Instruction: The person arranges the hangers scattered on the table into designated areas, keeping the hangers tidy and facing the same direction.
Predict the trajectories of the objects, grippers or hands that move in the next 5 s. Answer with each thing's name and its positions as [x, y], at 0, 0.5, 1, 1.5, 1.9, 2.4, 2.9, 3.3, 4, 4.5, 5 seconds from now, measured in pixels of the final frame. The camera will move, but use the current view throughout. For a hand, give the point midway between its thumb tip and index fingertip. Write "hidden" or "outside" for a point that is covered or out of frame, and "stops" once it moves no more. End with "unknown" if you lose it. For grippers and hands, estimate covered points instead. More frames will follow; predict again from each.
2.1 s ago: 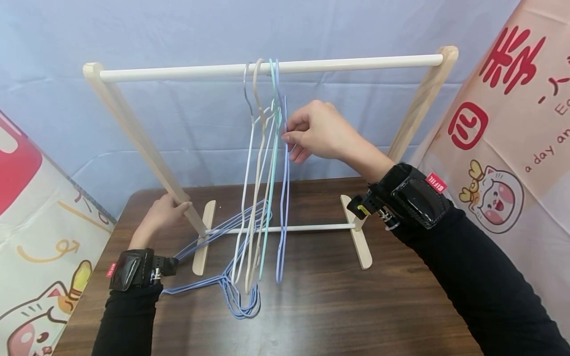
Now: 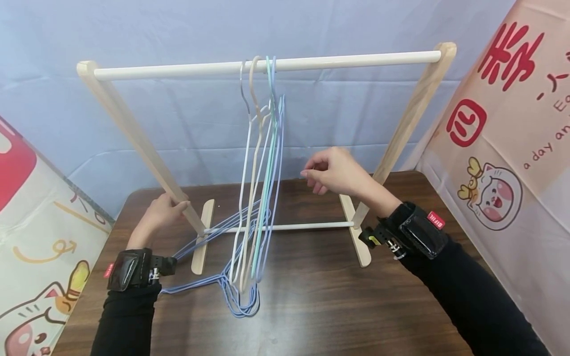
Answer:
right hand: [310, 177] [314, 190] [317, 201] [324, 211] [332, 220] [348, 225] [360, 224] [370, 223] [374, 201] stops

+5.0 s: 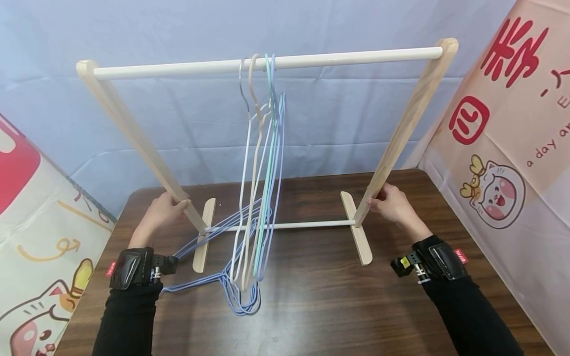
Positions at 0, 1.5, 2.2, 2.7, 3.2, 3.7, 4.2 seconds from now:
left hand: [195, 200] [195, 202] [197, 202] [195, 206] [202, 223] [213, 242] [226, 266]

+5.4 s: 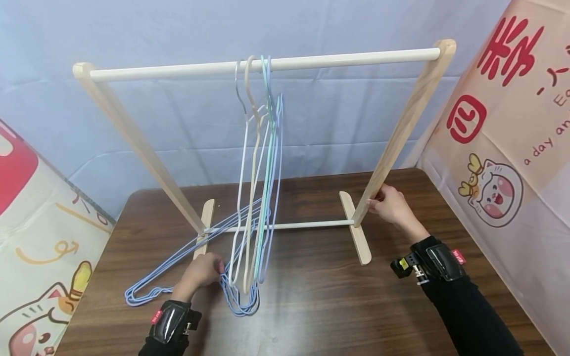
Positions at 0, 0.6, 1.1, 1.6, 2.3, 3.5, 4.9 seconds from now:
lavender-blue wire hanger: [206, 238] [206, 240] [205, 242] [206, 245] [198, 238] [189, 235] [195, 222]
left hand: [226, 277] [222, 274] [218, 268] [214, 258] [202, 239] [192, 230] [196, 215]

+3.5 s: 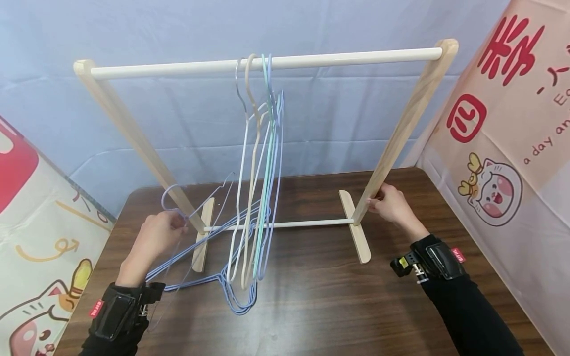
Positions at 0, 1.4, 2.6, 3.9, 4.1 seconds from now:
lavender-blue wire hanger: [190, 233] [196, 220] [198, 196] [214, 176] [216, 175]
left hand: [193, 228] [197, 214] [201, 189] [220, 157] [223, 155]

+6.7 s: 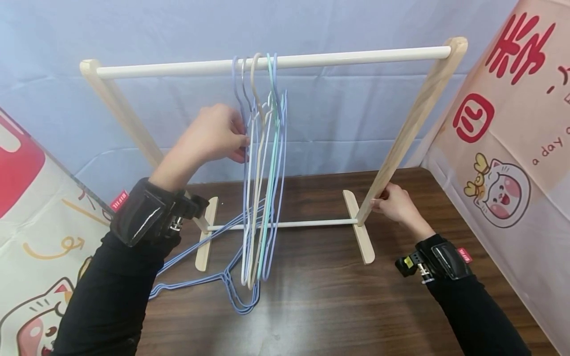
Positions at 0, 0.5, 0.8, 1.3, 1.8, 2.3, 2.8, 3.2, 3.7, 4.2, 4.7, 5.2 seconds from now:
left hand: [253, 142] [255, 142] [256, 142] [248, 143] [237, 149] [227, 159] [231, 191] [227, 213] [228, 246] [226, 270] stops

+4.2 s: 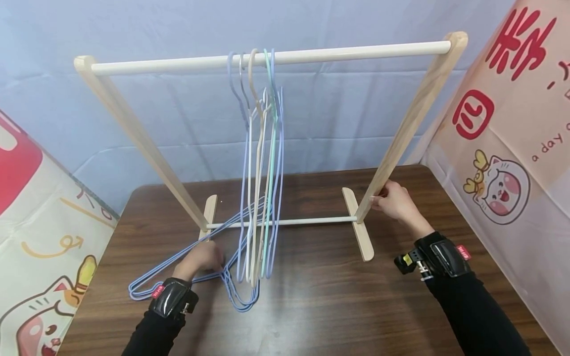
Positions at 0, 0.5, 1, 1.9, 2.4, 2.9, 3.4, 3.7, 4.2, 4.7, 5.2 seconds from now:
lavender-blue wire hanger: [208, 235] [208, 235] [208, 236] [210, 236] [204, 239] [199, 250] [202, 244] [202, 240] [200, 230] [198, 216] [196, 201]
left hand: [225, 268] [223, 270] [223, 268] [222, 256] [217, 246] [212, 238] [210, 237] [208, 234] [203, 226] [199, 210] [201, 196]

